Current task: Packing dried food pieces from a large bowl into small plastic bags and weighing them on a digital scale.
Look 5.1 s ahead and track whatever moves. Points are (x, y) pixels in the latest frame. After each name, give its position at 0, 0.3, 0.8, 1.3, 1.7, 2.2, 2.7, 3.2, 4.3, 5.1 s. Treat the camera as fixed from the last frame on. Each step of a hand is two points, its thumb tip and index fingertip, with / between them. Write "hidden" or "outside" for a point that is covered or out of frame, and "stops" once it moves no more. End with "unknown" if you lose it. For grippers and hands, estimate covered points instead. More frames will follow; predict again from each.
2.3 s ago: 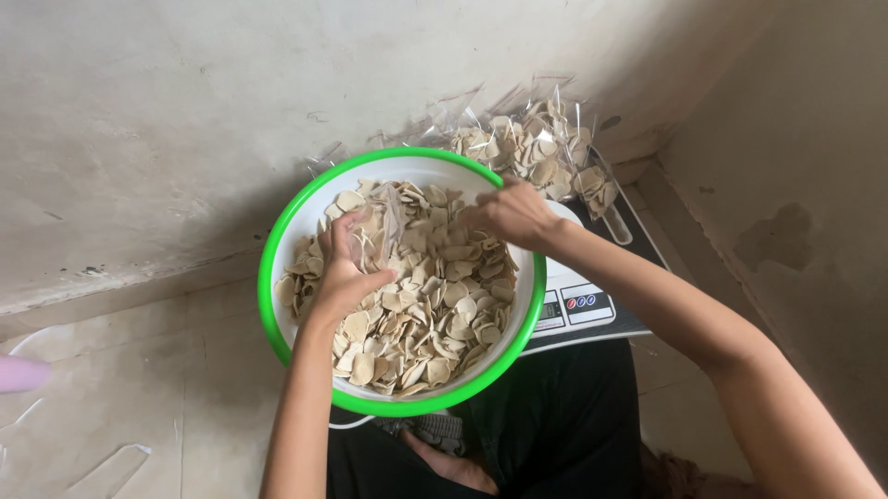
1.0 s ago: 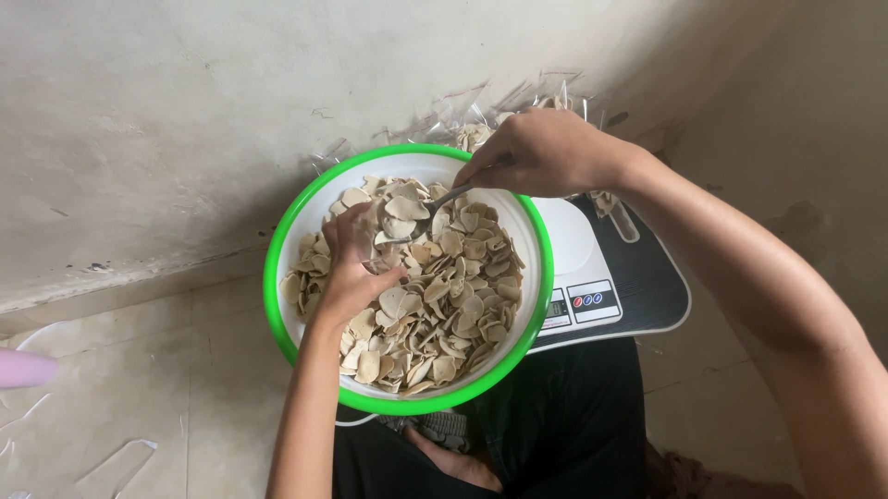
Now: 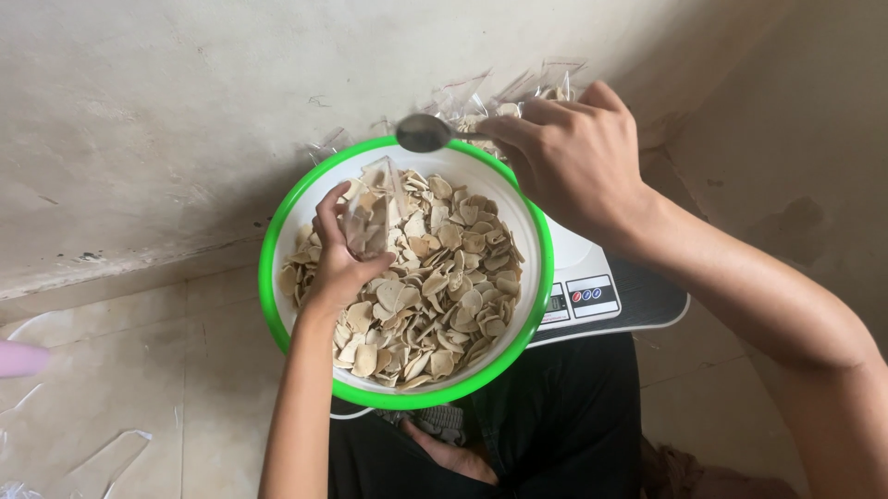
metal spoon: (466, 136) (477, 224) (458, 271) (450, 234) (456, 179) (457, 154) (440, 259) (439, 287) (459, 178) (456, 239)
left hand: (388, 261)/(347, 185) (397, 256)/(365, 195) (397, 256)/(366, 195) (402, 260)/(370, 190) (394, 257)/(357, 188) (394, 245)/(346, 181) (390, 251)/(355, 199) (394, 252)/(360, 200) (396, 253)/(359, 186) (407, 245)/(362, 192)
right hand: (492, 133)/(483, 121) (499, 213)/(503, 224) (479, 267)/(467, 266) (503, 224)/(485, 230) (487, 174)/(484, 182) (496, 154)/(493, 157) (463, 251)/(444, 255) (460, 287)/(457, 289) (484, 167)/(481, 160) (480, 241)/(475, 237)

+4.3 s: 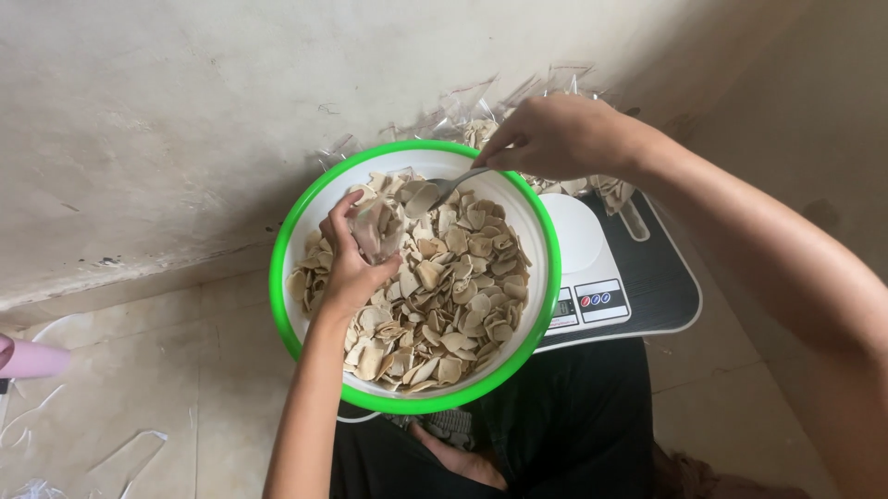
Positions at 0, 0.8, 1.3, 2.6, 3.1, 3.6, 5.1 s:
metal spoon: (459, 180) (458, 240) (465, 260) stops
small clear plastic bag of dried pieces: (380, 225) (370, 215) (387, 217) (424, 236) (435, 280) (434, 280) (458, 260)
left hand: (399, 254)/(362, 187) (409, 246)/(364, 193) (412, 256)/(369, 199) (412, 238)/(402, 204) (417, 242)/(412, 235) (421, 255)/(420, 234) (481, 297)/(451, 236)
right hand: (485, 168)/(482, 161) (483, 242)/(478, 238) (390, 233)/(396, 199) (441, 255)/(430, 215) (444, 289)/(441, 252) (448, 263)/(448, 251) (488, 286)/(465, 231)

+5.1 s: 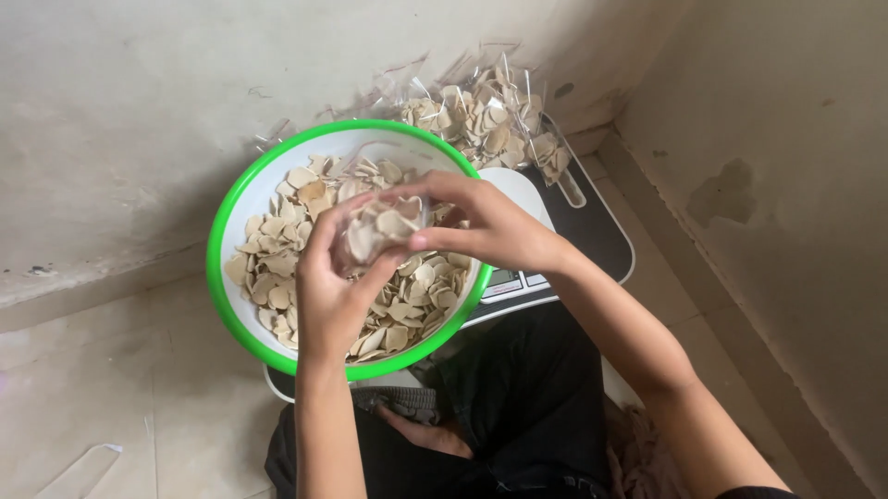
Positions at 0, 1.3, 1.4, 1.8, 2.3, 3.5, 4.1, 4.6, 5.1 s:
small clear plastic bag of dried pieces: (382, 222) (310, 302) (309, 302) (338, 297) (387, 272) (425, 264) (520, 189) (511, 193) (511, 187)
left hand: (406, 256)/(373, 199) (353, 328)/(308, 289) (352, 327)/(306, 289) (376, 328)/(327, 286) (404, 306)/(373, 260) (440, 321)/(377, 248) (189, 451)/(232, 376) (216, 432)/(225, 418) (217, 432)/(229, 443)
right hand: (410, 243)/(387, 194) (546, 270)/(542, 264) (541, 269)/(537, 265) (550, 237)/(526, 219) (414, 297)/(405, 263) (447, 256)/(440, 249) (546, 183)/(554, 182) (535, 194)/(547, 187) (608, 182)/(612, 174)

